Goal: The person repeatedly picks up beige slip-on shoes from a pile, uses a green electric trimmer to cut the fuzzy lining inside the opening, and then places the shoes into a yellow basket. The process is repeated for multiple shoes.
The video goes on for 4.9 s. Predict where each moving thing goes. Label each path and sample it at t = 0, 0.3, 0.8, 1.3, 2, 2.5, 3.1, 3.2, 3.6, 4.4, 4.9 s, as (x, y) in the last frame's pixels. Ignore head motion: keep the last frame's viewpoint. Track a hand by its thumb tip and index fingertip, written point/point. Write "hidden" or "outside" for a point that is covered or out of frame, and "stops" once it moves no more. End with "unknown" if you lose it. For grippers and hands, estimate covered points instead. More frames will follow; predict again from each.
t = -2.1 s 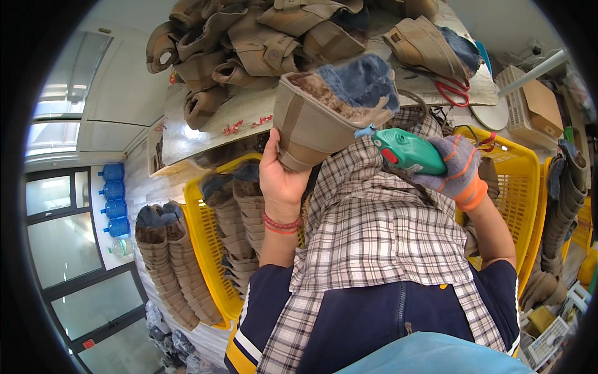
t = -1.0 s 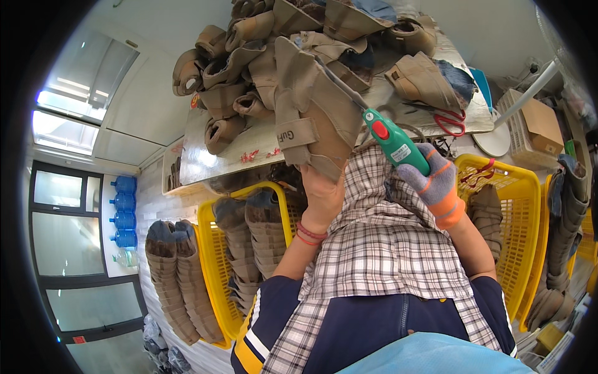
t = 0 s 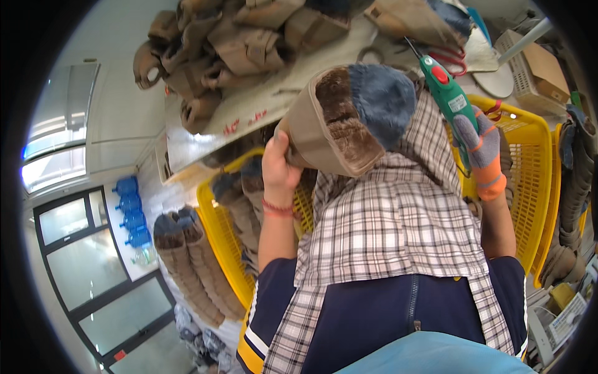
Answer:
green electric trimmer: (448, 95) (403, 147) (387, 148) (410, 170) stops
red-handled scissors: (447, 59) (447, 59) (447, 59) (447, 59) (452, 82) (399, 93) (360, 112) (359, 113) (368, 93) (371, 82) (386, 74)
beige shoe with dark brown lining: (344, 120) (344, 147) (337, 153) (261, 154) (337, 124) (344, 120) (340, 127) (341, 127) (345, 130) (361, 134) (355, 133)
left hand: (286, 133)/(300, 117) (291, 139)/(306, 137) (280, 151)/(294, 146) (211, 186)/(219, 172) (261, 141)/(273, 136) (274, 126)/(287, 122) (279, 124)/(295, 120) (279, 124)/(297, 116) (275, 126)/(293, 117) (278, 120)/(299, 111) (274, 121)/(293, 112)
right hand: (454, 117)/(452, 115) (413, 169)/(422, 159) (395, 181)/(405, 160) (447, 118)/(441, 110) (458, 80)/(459, 67) (430, 98)/(418, 68) (389, 113)/(388, 96) (389, 115)/(383, 94) (397, 93)/(393, 73) (402, 72)/(398, 60) (415, 80)/(405, 49)

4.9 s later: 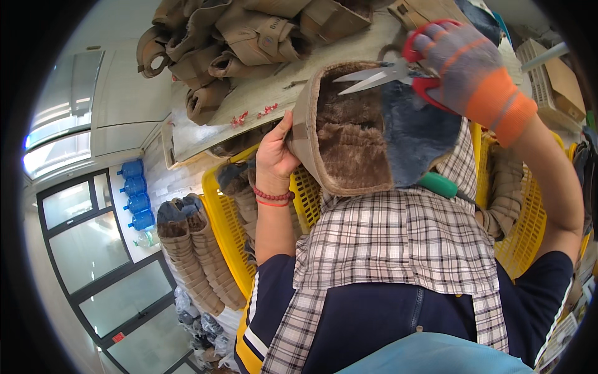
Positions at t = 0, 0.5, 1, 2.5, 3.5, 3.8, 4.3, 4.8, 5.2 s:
green electric trimmer: (437, 184) (437, 184) (437, 184) (437, 184) (386, 166) (416, 147) (427, 108) (422, 116) (416, 111)
red-handled scissors: (404, 70) (460, 101) (475, 114) (427, 57) stops
beige shoe with dark brown lining: (366, 129) (143, 28) outside stops
beige shoe with lettered strap: (425, 13) (425, 13) (425, 13) (318, 33) (328, 58) (284, 68) (290, 67) (314, 67) (306, 51)
beige shoe with round logo: hidden hidden hidden (444, 30) (452, 19) stops
left hand: (282, 112)/(303, 103) (118, 96)/(122, 72) (155, 15)/(166, 14) (256, 82)/(267, 65) (327, 102)/(323, 95) (237, 89)/(250, 78) (223, 82)/(236, 72) (250, 77)/(263, 67) (270, 97)/(269, 65)
right hand: (434, 78)/(426, 44) (458, 115)/(471, 105) (471, 123)/(478, 114) (476, 28)/(477, 29) (397, 184)/(408, 162) (425, 162)/(432, 148) (435, 135)/(453, 98) (428, 144)/(446, 104) (420, 146)/(438, 103)

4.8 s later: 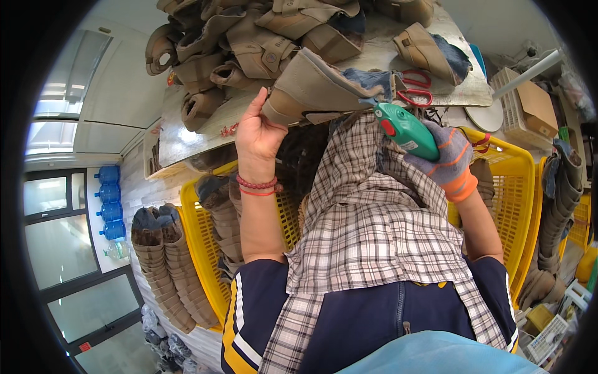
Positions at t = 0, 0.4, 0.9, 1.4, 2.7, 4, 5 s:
green electric trimmer: (406, 130) (402, 125) (399, 111) (408, 93) (375, 191) stops
beige shoe with lettered strap: (318, 89) (319, 74) (321, 64) (320, 56) (292, 151) (362, 154) hidden
left hand: (260, 91)/(272, 84) (283, 110)/(283, 82) (322, 129)/(315, 103) (327, 138)/(335, 123) (233, 163)/(244, 159) (295, 158)/(311, 155) outside
right hand: (408, 157)/(423, 124) (402, 158)/(417, 123) (399, 146)/(411, 115) (412, 123)/(417, 109) (388, 182)/(391, 163) (373, 112)/(373, 101) (449, 96)/(449, 91)

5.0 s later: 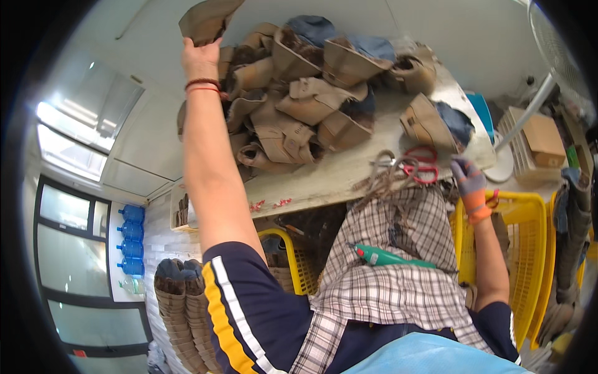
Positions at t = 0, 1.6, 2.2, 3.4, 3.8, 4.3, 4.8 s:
green electric trimmer: (388, 257) (388, 257) (388, 257) (388, 257) (381, 260) (406, 227) (402, 234)
beige shoe with lettered strap: (209, 19) (275, 18) (275, 18) hidden hidden hidden hidden
beige shoe with round logo: (435, 124) (451, 111) (448, 135) (350, 156) (310, 211) (319, 224) (328, 222)
left hand: (186, 40)/(198, 33) (436, 135)/(436, 131) (440, 154)/(438, 152) (307, 164)/(320, 149) (257, 214)/(274, 203) (271, 226)/(284, 216) (281, 221)/(296, 214)
right hand: (452, 165)/(453, 159) (460, 136)/(457, 138) (453, 129)/(462, 136) (416, 209)/(415, 203) (387, 275)/(393, 256) (408, 247)/(418, 221) (406, 254)/(414, 225)

